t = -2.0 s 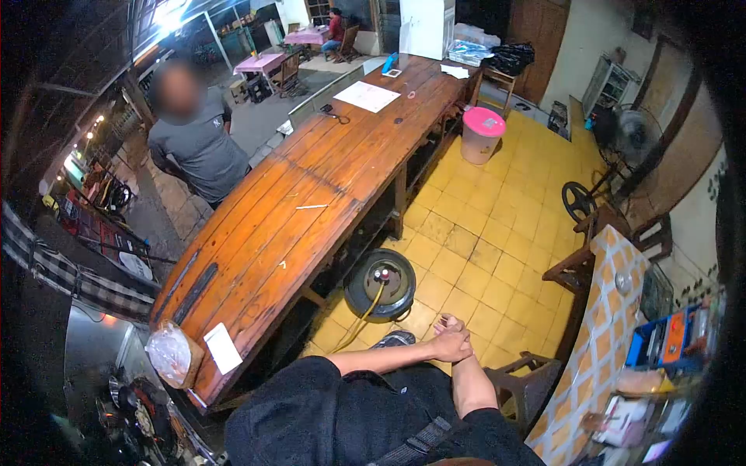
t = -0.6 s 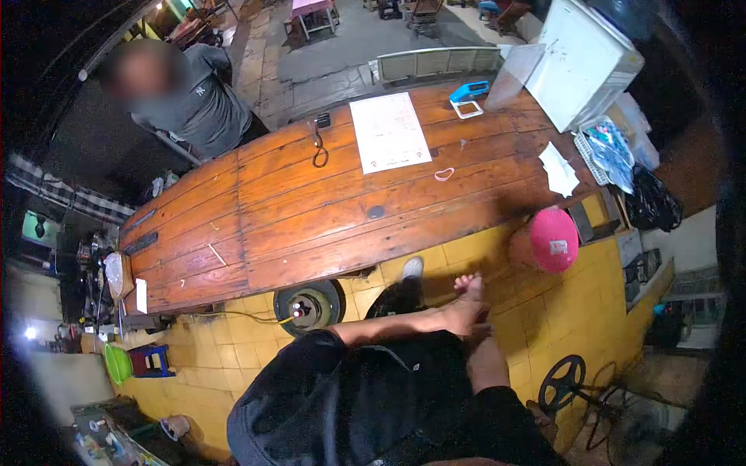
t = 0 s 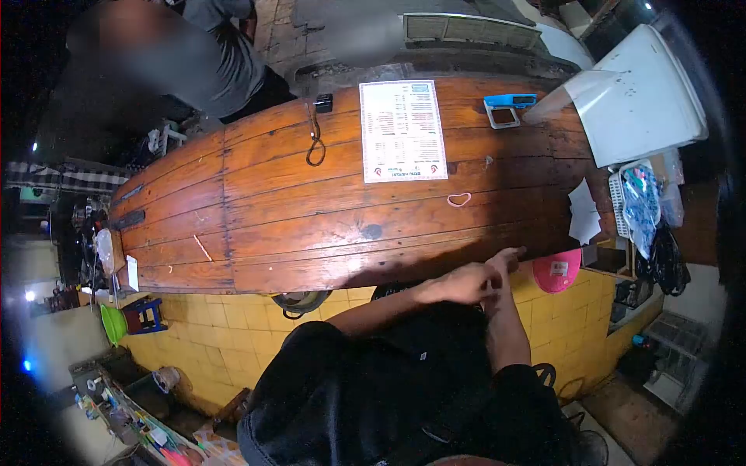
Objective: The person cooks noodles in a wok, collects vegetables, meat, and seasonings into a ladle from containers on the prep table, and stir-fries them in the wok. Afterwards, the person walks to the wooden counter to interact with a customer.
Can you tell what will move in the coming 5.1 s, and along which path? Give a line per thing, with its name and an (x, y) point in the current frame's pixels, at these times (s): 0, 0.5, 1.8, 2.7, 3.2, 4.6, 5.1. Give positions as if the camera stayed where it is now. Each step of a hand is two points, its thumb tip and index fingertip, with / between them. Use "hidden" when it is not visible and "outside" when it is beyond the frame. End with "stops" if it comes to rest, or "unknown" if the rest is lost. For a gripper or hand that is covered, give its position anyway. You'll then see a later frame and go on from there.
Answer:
pink rubber band: (459, 199) (457, 209) (432, 239) (414, 334) (384, 366) (286, 358) (284, 346)
left hand: (494, 293)/(496, 282) (446, 214)/(448, 207) (433, 238)/(430, 231) (408, 329)/(407, 325) (375, 362)/(374, 360) (280, 357)/(281, 353) (280, 347)/(280, 343)
right hand: (516, 242)/(505, 260) (520, 245)/(505, 258) (521, 252)/(507, 257) (521, 240)/(501, 244) (485, 253)/(469, 252) (283, 358)/(282, 353) (282, 346)/(282, 340)

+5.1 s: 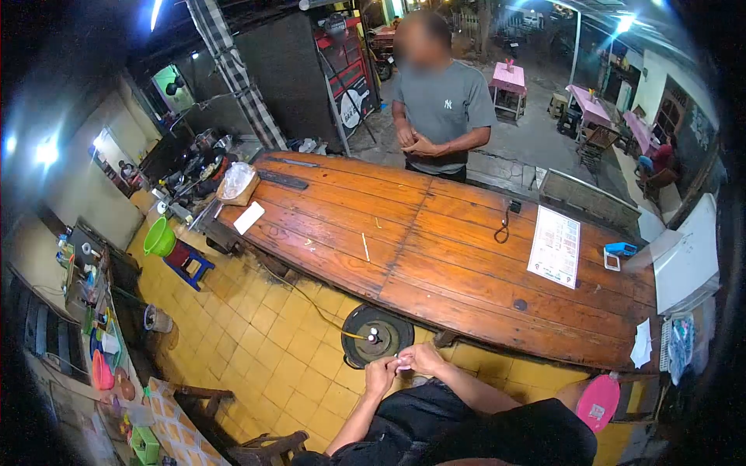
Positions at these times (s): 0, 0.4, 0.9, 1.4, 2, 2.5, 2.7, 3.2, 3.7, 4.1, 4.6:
pink rubber band: (402, 362) (402, 354) (407, 351) (407, 351) (404, 354) (414, 356) (419, 360) (435, 388) (476, 357) (514, 335) (514, 331)
left hand: (398, 361)/(396, 359) (397, 353)/(396, 351) (404, 344)/(402, 343) (403, 347)/(401, 345) (401, 352)/(398, 349) (409, 353)/(409, 350) (415, 357)/(415, 354) (430, 386)/(432, 384) (482, 353)/(481, 349) (521, 327)/(518, 326) (522, 318)/(520, 317)
right hand: (400, 361)/(400, 358) (401, 351)/(400, 348) (408, 344)/(406, 341) (408, 350)/(407, 346) (403, 353)/(403, 351) (413, 355)/(415, 351) (416, 360)/(420, 357) (431, 389)/(435, 386) (483, 357)/(481, 356) (521, 332)/(520, 330) (521, 326)/(521, 321)

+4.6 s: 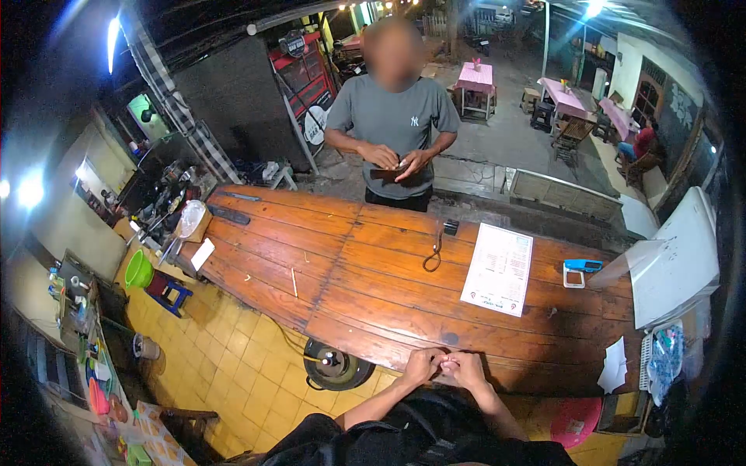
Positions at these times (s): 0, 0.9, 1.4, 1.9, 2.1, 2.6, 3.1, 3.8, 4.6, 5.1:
pink rubber band: (448, 365) (517, 357) (550, 350) stops
laminated menu sheet: (498, 269) (500, 268) (485, 282) (476, 302) (478, 299) (479, 305) (480, 300) (479, 299) (478, 310) (478, 310)
left hand: (446, 356)/(445, 354) (481, 312)/(479, 289) (460, 315)/(454, 301) (445, 304)/(444, 290) (435, 332)/(430, 315) (453, 321)/(446, 300) (455, 317)/(444, 296) (454, 316)/(442, 294) (516, 380)/(499, 392) (472, 390)/(474, 390)
right hand: (448, 363)/(448, 357) (528, 348)/(546, 334) (473, 329)/(485, 314) (470, 345)/(476, 322) (468, 341)/(479, 320) (484, 339)/(497, 322) (502, 335)/(518, 322) (501, 334)/(518, 322) (345, 389)/(339, 384) (341, 392)/(337, 387)

